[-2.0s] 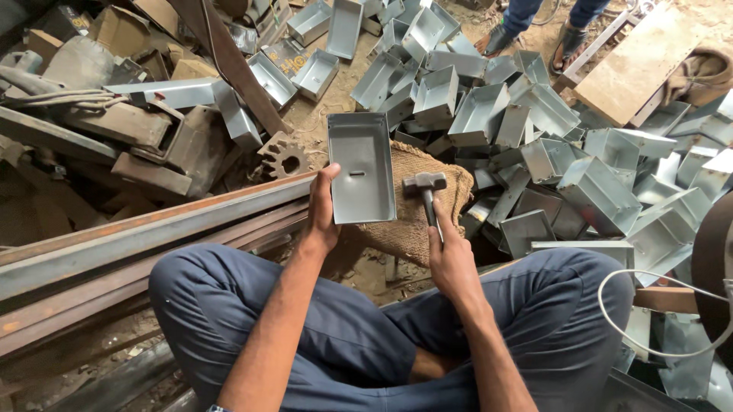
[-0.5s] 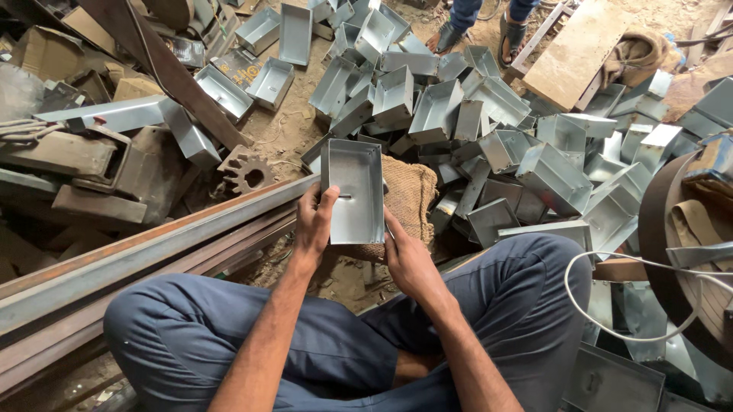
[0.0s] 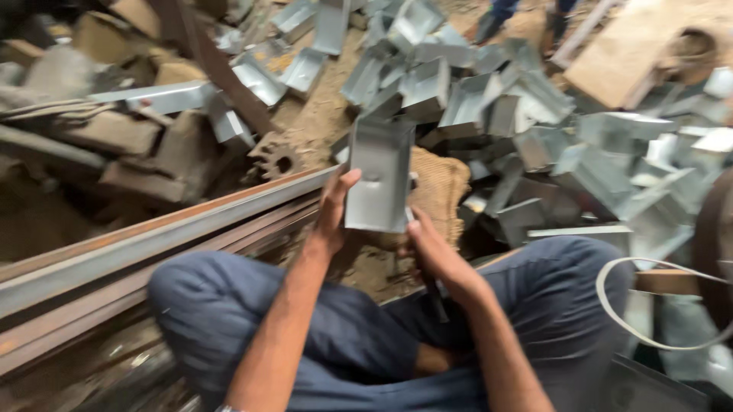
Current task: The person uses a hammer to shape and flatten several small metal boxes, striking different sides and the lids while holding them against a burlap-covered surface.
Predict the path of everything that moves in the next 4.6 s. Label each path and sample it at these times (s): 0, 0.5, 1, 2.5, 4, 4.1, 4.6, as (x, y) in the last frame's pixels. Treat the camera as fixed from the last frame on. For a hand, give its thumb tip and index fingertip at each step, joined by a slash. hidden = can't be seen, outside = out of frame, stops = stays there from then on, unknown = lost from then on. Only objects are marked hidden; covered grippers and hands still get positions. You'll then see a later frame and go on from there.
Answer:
small galvanized metal box: (379, 175) (364, 172) (382, 170) (363, 178) (401, 203) (400, 203) (403, 167)
hammer with dark handle: (419, 243) (432, 217) (457, 203) (438, 210) (444, 221) (450, 219) (451, 216)
left hand: (353, 174)/(368, 167) (371, 183)/(356, 164) (368, 173)/(363, 145) (349, 169)/(349, 172) (374, 203)/(387, 178) (383, 208)/(382, 171) (373, 186)/(371, 156)
right hand: (413, 225)/(412, 196) (431, 227)/(421, 210) (440, 242)/(463, 203) (434, 214)/(439, 204) (416, 234)/(428, 217) (415, 234)/(434, 215) (455, 212)/(440, 210)

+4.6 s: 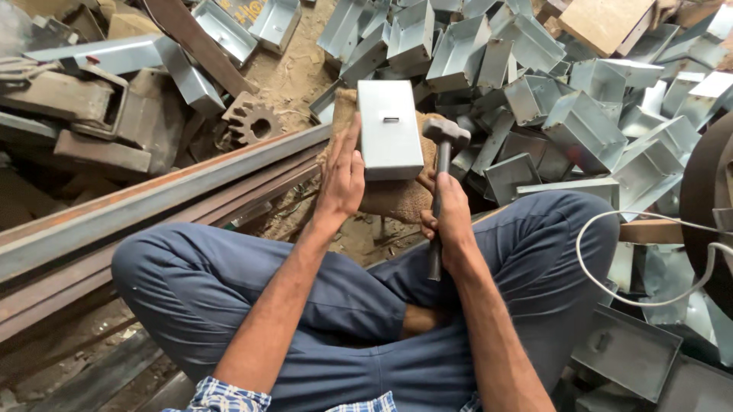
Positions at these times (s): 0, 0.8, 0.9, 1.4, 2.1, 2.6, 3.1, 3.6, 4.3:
small galvanized metal box: (389, 128) (369, 135) (368, 135) (364, 138) (367, 132) (372, 131) (373, 137) (380, 134) (376, 146)
hammer with dark handle: (441, 179) (439, 104) (403, 137) (391, 149) (384, 103) (448, 173) (454, 182) (471, 174) (435, 129)
left hand: (357, 150)/(354, 117) (397, 176)/(338, 120) (396, 175)/(337, 120) (395, 173)/(327, 123) (395, 170)/(326, 121) (382, 159)/(330, 123) (342, 106)/(415, 118) (382, 183)/(342, 113) (384, 189)/(339, 136)
right hand: (445, 175)/(430, 173) (442, 151)/(453, 92) (418, 165)/(418, 106) (400, 178)/(378, 127) (402, 140)/(387, 92) (450, 179)/(454, 148) (455, 179)/(449, 161) (472, 176)/(478, 152) (435, 168)/(453, 115)

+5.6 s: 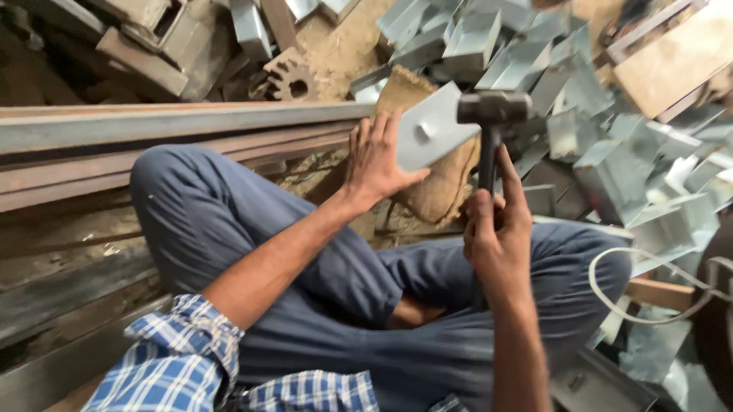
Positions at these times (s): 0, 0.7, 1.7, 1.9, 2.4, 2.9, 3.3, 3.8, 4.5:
small galvanized metal box: (428, 129) (414, 143) (412, 141) (413, 142) (414, 140) (418, 141) (420, 145) stops
hammer with dark handle: (487, 166) (506, 205) (446, 166) (485, 127) (481, 130) (483, 170) (465, 190) (465, 192) (491, 201)
left hand: (426, 175)/(396, 107) (372, 148)/(438, 125) (422, 192)/(388, 109) (420, 192)/(387, 110) (422, 191)/(388, 107) (423, 192)/(390, 106) (421, 192)/(389, 106) (421, 194)/(390, 105) (419, 142)/(472, 154)
right hand: (476, 195)/(496, 150) (506, 210)/(525, 182) (443, 194)/(447, 143) (480, 179)/(491, 123) (472, 179)/(488, 128) (479, 189)/(498, 155) (454, 200)/(474, 176) (452, 198)/(477, 172) (493, 200)/(499, 182)

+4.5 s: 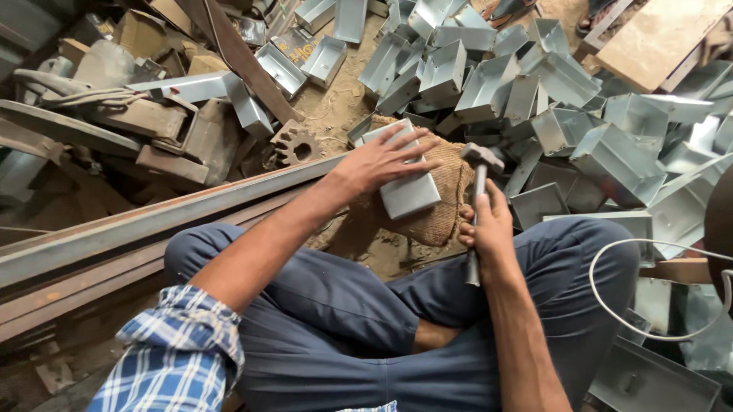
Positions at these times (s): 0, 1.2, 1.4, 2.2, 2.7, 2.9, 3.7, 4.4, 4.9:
hammer with dark handle: (478, 197) (419, 183) (455, 154) (443, 178) (462, 173) (425, 196) (498, 201) (440, 136) (431, 114)
left hand: (397, 163)/(443, 160) (397, 212)/(370, 155) (396, 211)/(371, 156) (397, 210)/(371, 159) (398, 214)/(370, 157) (398, 211)/(371, 160) (364, 179)/(415, 152) (411, 203)/(360, 143) (411, 201)/(357, 141)
right hand: (478, 195)/(481, 178) (441, 192)/(448, 148) (446, 191)/(457, 147) (439, 213)/(440, 171) (446, 208)/(459, 164) (439, 213)/(451, 172) (508, 208)/(497, 189) (443, 173)/(446, 122) (437, 153)/(434, 98)

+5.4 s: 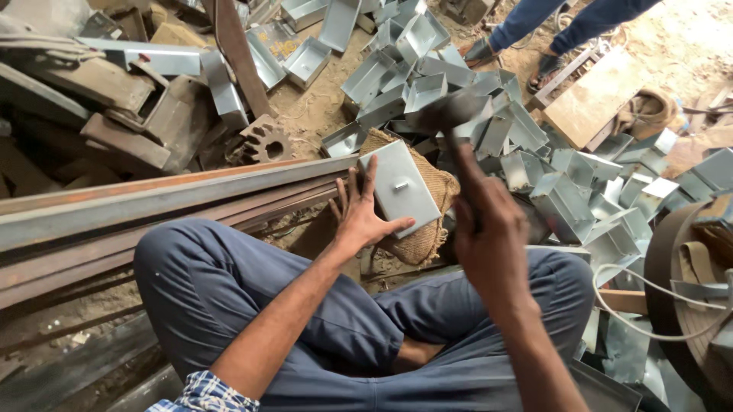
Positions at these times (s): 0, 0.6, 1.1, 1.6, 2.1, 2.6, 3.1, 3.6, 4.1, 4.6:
hammer with dark handle: (460, 162) (461, 227) (447, 234) stops
left hand: (413, 226)/(371, 157) (406, 216)/(373, 161) (403, 196)/(367, 155) stops
right hand: (460, 201)/(469, 147) (460, 236)/(466, 210) (439, 241)/(456, 216) (440, 245)/(459, 218) stops

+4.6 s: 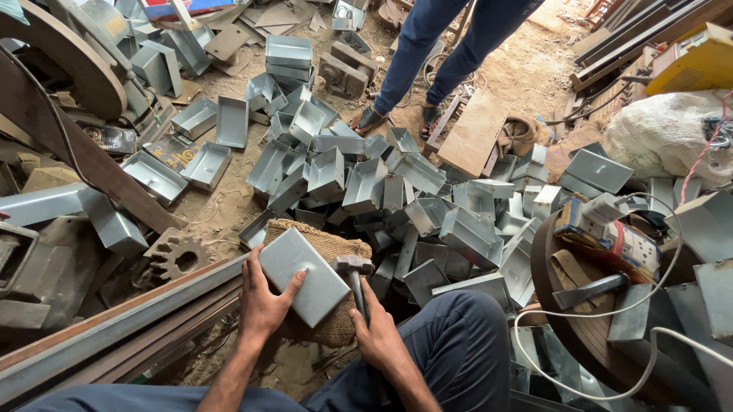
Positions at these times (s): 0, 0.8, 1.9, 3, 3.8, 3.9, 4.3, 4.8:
left hand: (303, 274)/(260, 245) (301, 274)/(258, 246) (301, 275)/(258, 245) (300, 275)/(257, 246) (300, 277)/(259, 246) (300, 277)/(260, 245) (276, 269)/(261, 243) (274, 270)/(258, 244)
right hand: (352, 312)/(365, 277) (352, 310)/(364, 275) (350, 311)/(363, 276) (351, 311)/(363, 276) (355, 306)/(373, 265) (348, 310)/(366, 264) (339, 315)/(355, 270) (348, 310)/(359, 269)

